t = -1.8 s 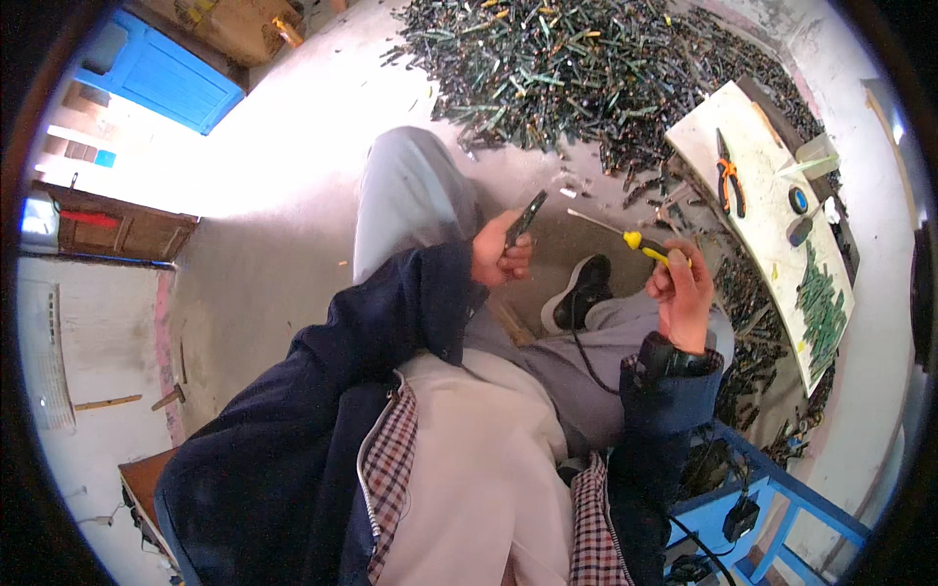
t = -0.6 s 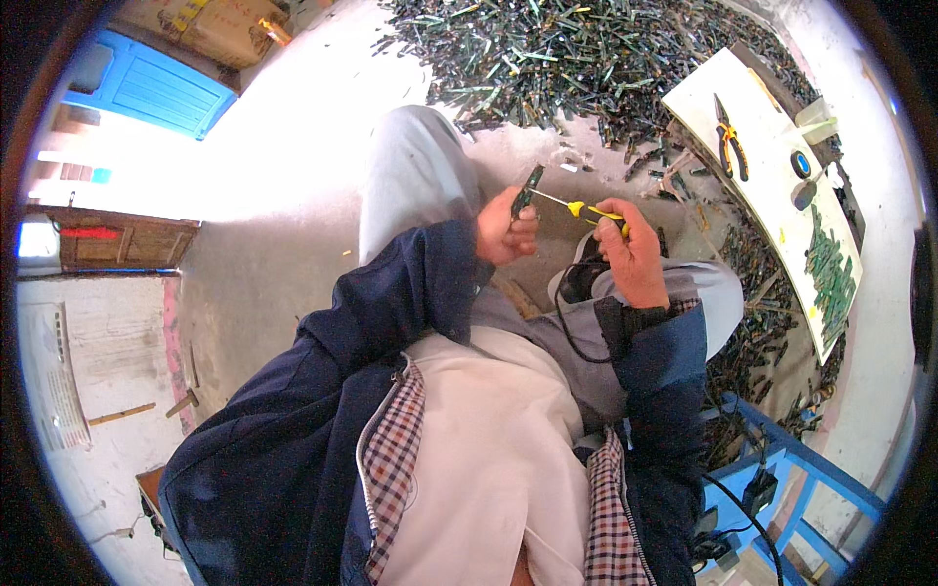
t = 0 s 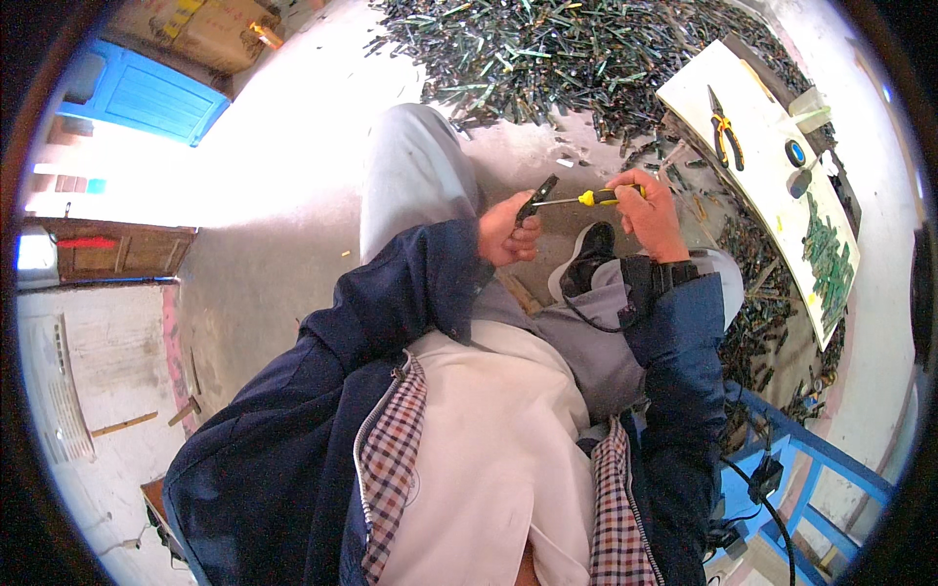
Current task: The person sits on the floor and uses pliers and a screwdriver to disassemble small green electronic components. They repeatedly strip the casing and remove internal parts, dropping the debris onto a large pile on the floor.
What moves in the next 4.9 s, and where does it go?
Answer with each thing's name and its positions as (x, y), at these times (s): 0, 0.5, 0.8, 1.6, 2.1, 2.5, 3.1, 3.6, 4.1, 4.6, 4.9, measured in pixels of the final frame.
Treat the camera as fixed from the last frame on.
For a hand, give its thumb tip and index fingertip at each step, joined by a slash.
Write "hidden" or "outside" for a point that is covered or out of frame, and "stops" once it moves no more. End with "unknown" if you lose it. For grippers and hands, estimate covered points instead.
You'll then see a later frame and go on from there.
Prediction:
small green circuit board in black casing: (536, 201) (530, 188) (533, 195) (526, 185) (527, 181) (526, 195) (523, 180) (530, 175) (526, 173) (525, 195) (521, 188)
yellow and black screwdriver: (589, 198) (576, 201) (576, 204) (590, 197) (570, 199) (580, 198) (569, 200) (576, 198) (568, 198) (577, 197) (578, 191)
left hand: (533, 191)/(524, 221) (528, 181)/(522, 211) (531, 187)/(524, 218) (528, 179)/(520, 210) (527, 177)/(521, 206) (528, 186)/(520, 218) (523, 174)/(518, 204) (526, 172)/(522, 201) (527, 170)/(524, 199) (527, 188)/(520, 216) (524, 183)/(516, 212)
right hand: (620, 189)/(611, 190) (598, 206)/(601, 199) (597, 208)/(600, 204) (622, 195)/(620, 195) (592, 204)/(596, 197) (605, 189)/(605, 190) (591, 204)/(595, 197) (599, 206)/(601, 199) (588, 211)/(591, 202) (602, 188)/(602, 189) (606, 185)/(606, 186)

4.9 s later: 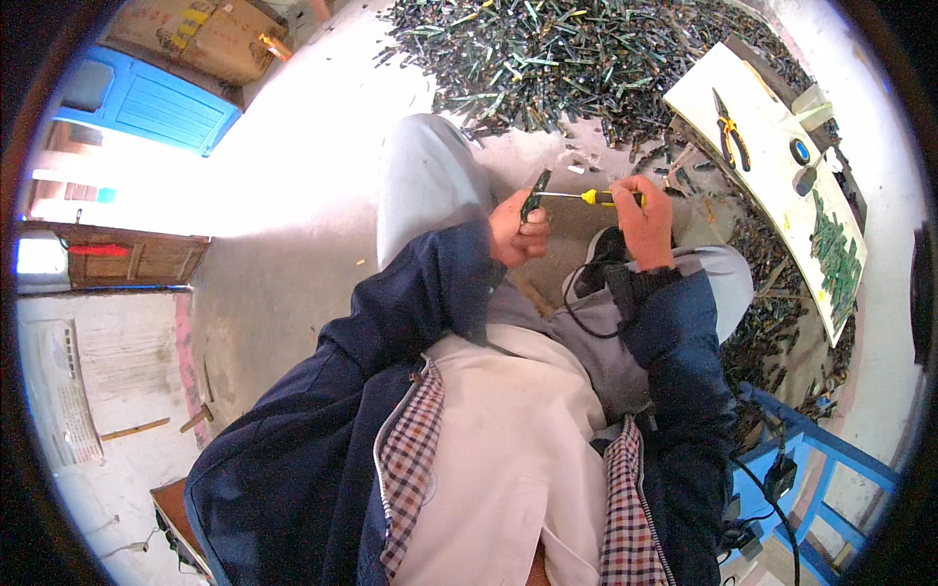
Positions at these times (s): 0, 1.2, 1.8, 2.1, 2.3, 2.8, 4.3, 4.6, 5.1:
small green circuit board in black casing: (535, 195) (541, 196) (553, 239) (556, 246) (556, 230) (545, 192) (537, 203) (543, 191) (540, 187)
yellow and black screwdriver: (591, 196) (588, 198) (590, 204) (587, 202) (590, 230) (621, 185) (587, 190) (585, 196) (595, 191)
left hand: (537, 190)/(531, 219) (541, 189)/(534, 219) (554, 224)/(543, 252) (558, 235)/(545, 262) (554, 212)/(552, 236) (543, 188)/(535, 216) (537, 193)/(531, 222) (539, 186)/(541, 214) (534, 180)/(533, 212)
right hand: (617, 190)/(617, 191) (607, 196)/(608, 200) (596, 184)/(603, 185) (588, 179)/(594, 178) (577, 196)/(583, 192) (645, 169)/(643, 176) (603, 173)/(611, 178) (607, 174)/(611, 186) (614, 178)/(622, 185)

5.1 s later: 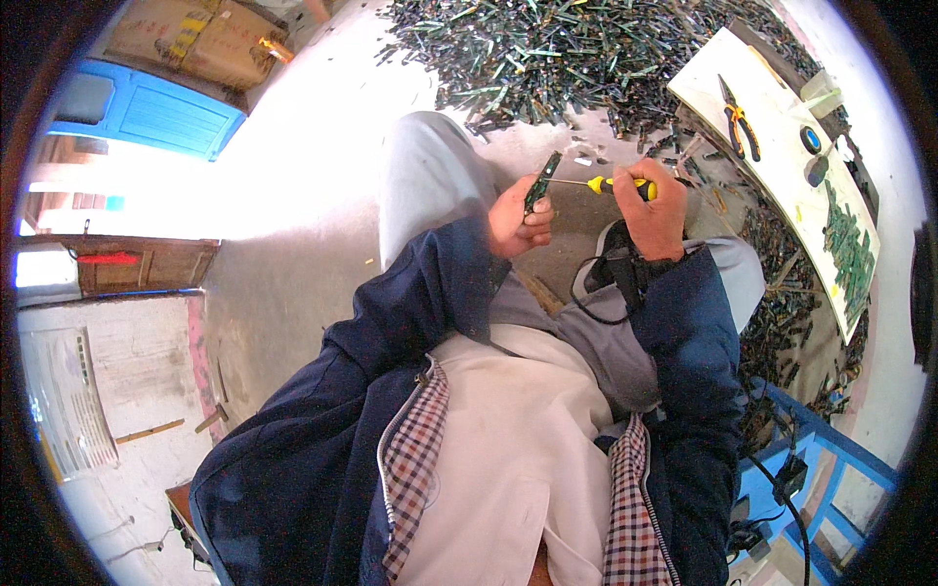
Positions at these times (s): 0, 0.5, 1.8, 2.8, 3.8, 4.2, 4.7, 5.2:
small green circuit board in black casing: (542, 182) (540, 181) (541, 182) (537, 177) (537, 189) (541, 182) (547, 196) (555, 233)
left hand: (537, 174)/(536, 208) (537, 175)/(535, 208) (539, 178)/(538, 207) (534, 171)/(531, 201) (538, 183)/(529, 215) (540, 178)/(535, 208) (546, 188)/(537, 219) (559, 219)/(548, 245)
right hand: (617, 170)/(626, 178) (600, 180)/(608, 185) (595, 188)/(603, 193) (598, 188)/(606, 193) (613, 163)/(618, 178) (611, 181)/(619, 188) (605, 183)/(615, 188) (603, 182)/(617, 182)

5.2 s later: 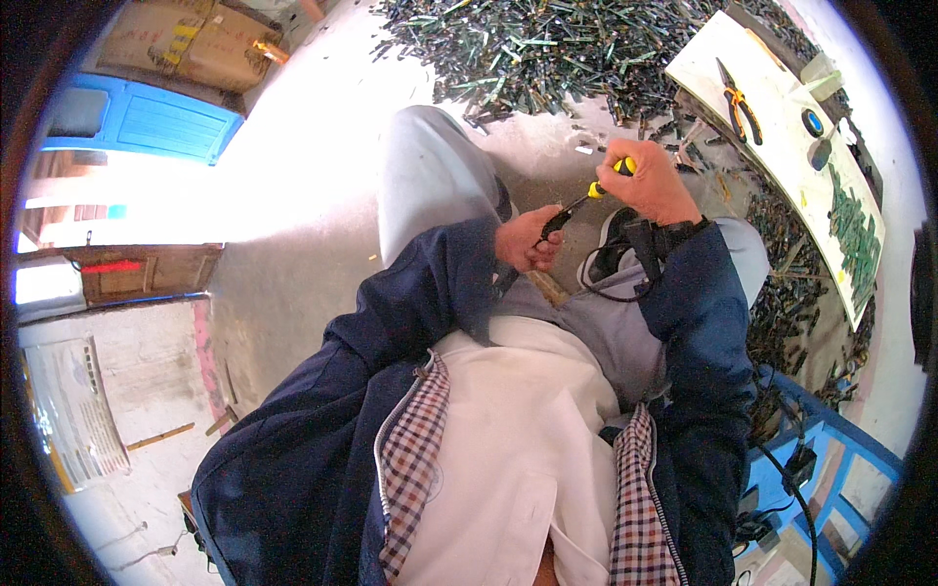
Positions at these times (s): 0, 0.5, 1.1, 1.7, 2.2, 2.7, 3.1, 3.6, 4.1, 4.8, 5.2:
small green circuit board in black casing: (557, 223) (570, 238) (551, 215) (566, 224) (555, 191) (554, 192) (560, 219) (551, 203) (555, 214) (557, 190) (553, 187)
left hand: (560, 208)/(550, 235) (572, 223)/(555, 253) (552, 202)/(549, 229) (566, 212)/(556, 242) (551, 178)/(543, 214) (551, 181)/(544, 216) (560, 203)/(554, 232) (552, 191)/(543, 222) (554, 197)/(550, 226) (553, 179)/(545, 216) (549, 174)/(543, 210)
right hand: (603, 169)/(617, 168) (609, 173)/(617, 169) (603, 173)/(614, 175) (604, 185)/(612, 182) (629, 167)/(636, 172) (611, 177)/(620, 179) (611, 170)/(620, 169) (609, 168)/(619, 171) (609, 173)/(619, 172) (623, 164)/(631, 172) (616, 169)/(623, 174)

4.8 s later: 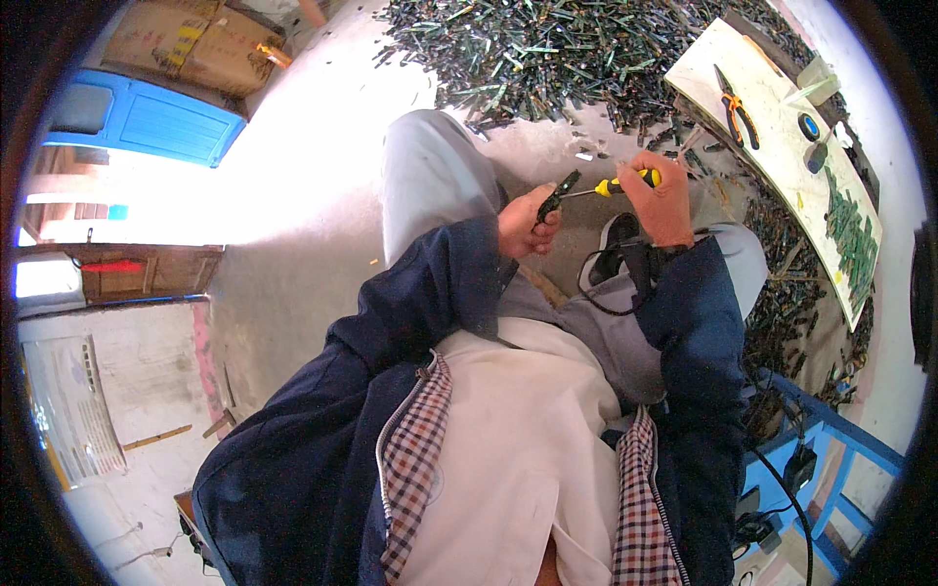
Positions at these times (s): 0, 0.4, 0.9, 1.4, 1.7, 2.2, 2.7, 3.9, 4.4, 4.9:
small green circuit board in black casing: (557, 195) (553, 192) (551, 187) (545, 180) (544, 177) (544, 189) (545, 180) (548, 205) (544, 203) (533, 173)
yellow and black screwdriver: (605, 188) (601, 186) (602, 185) (594, 193) (589, 192) (593, 188) (589, 190) (592, 183) (572, 210) (557, 207)
left hand: (553, 184)/(546, 220) (550, 179)/(543, 214) (547, 175)/(542, 210) (545, 175)/(542, 202) (543, 174)/(543, 199) (544, 180)/(538, 211) (545, 177)/(542, 202) (549, 195)/(542, 223) (542, 190)/(540, 219) (526, 167)/(531, 195)
right hand: (622, 168)/(630, 176) (616, 173)/(623, 178) (620, 169)/(625, 174) (614, 182)/(617, 195) (608, 186)/(608, 197) (614, 176)/(617, 189) (605, 182)/(613, 189) (605, 172)/(605, 176) (577, 215)/(579, 207) (565, 223)/(564, 203)

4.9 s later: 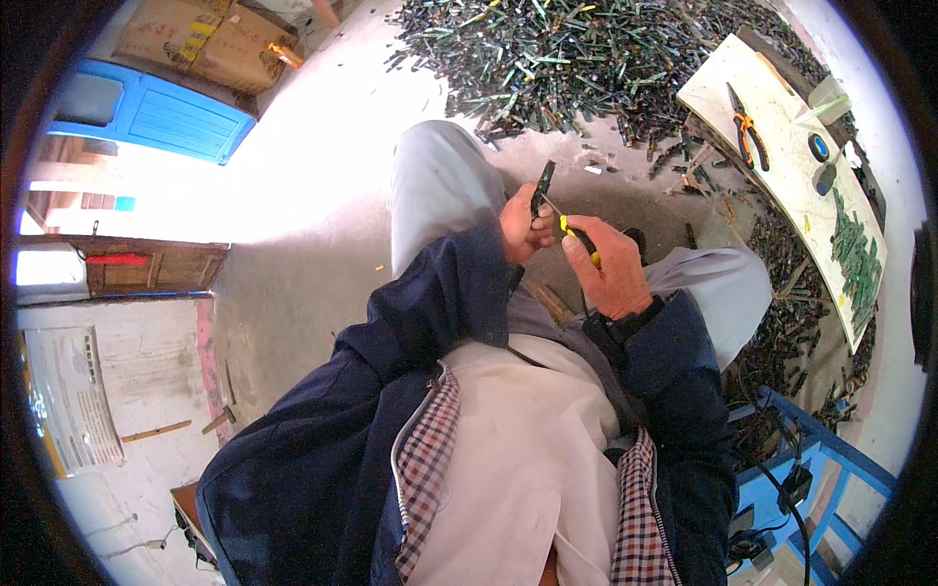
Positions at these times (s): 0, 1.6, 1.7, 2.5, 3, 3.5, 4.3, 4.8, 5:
yellow and black screwdriver: (566, 226) (568, 233) (567, 233) (561, 241) (568, 233) (603, 214) (789, 162) (787, 150) (787, 150)
right hand: (573, 242)/(573, 222) (571, 248)/(565, 229) (570, 248)/(566, 228) (554, 252)/(561, 243) (561, 246)/(567, 230) (606, 229)/(612, 203) (783, 167)/(795, 161) (768, 141)/(788, 138) (731, 139)/(758, 132)

